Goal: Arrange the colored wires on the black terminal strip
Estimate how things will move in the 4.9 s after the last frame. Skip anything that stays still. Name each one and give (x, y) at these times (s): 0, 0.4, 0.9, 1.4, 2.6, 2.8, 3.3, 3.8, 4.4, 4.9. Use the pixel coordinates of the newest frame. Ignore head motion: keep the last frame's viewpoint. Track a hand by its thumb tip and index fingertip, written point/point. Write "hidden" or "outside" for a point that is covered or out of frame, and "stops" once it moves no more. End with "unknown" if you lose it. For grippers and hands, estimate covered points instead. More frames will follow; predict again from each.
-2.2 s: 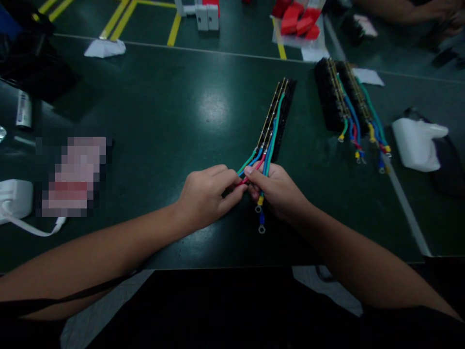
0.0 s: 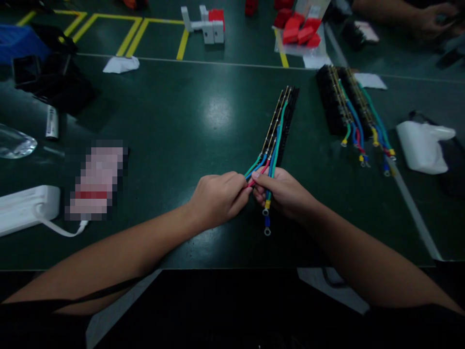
left hand: (250, 191)/(242, 191) (250, 190)/(242, 192) (252, 195)/(243, 193) (252, 196)/(245, 200) (250, 191)/(241, 200) (250, 191)/(240, 200) (251, 191)/(242, 200) stops

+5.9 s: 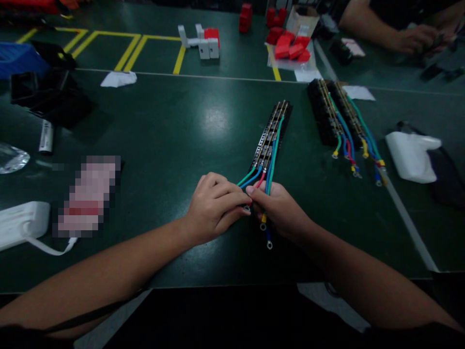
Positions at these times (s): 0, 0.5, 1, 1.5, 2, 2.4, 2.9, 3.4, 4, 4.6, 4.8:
left hand: (248, 210)/(251, 201) (250, 207)/(248, 206) (251, 211)/(249, 208) (253, 206)/(247, 209) stops
right hand: (246, 187)/(251, 201) (242, 192)/(247, 208) (243, 190)/(249, 209) (240, 195)/(242, 210) (241, 193)/(245, 209) (241, 195)/(244, 210) (241, 194)/(245, 211) (241, 195)/(245, 211) (242, 195)/(244, 210) (243, 192)/(244, 208) (243, 190)/(247, 206)

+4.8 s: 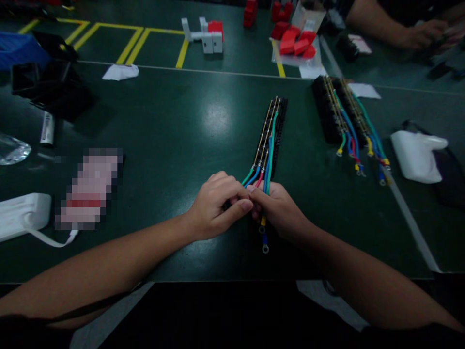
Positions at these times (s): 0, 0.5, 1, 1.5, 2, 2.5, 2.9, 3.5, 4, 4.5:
left hand: (253, 204)/(248, 207) (252, 205)/(243, 205) (250, 204)/(250, 202) (249, 203)/(248, 204) (251, 202)/(247, 203) (251, 205)/(249, 204) (256, 213)/(243, 198) (247, 203)/(239, 204) stops
right hand: (246, 186)/(249, 202) (251, 180)/(255, 195) (252, 177)/(261, 190) (252, 178)/(261, 192) (253, 176)/(263, 193) (253, 176)/(263, 193) (249, 179)/(256, 198) (248, 180)/(255, 201) stops

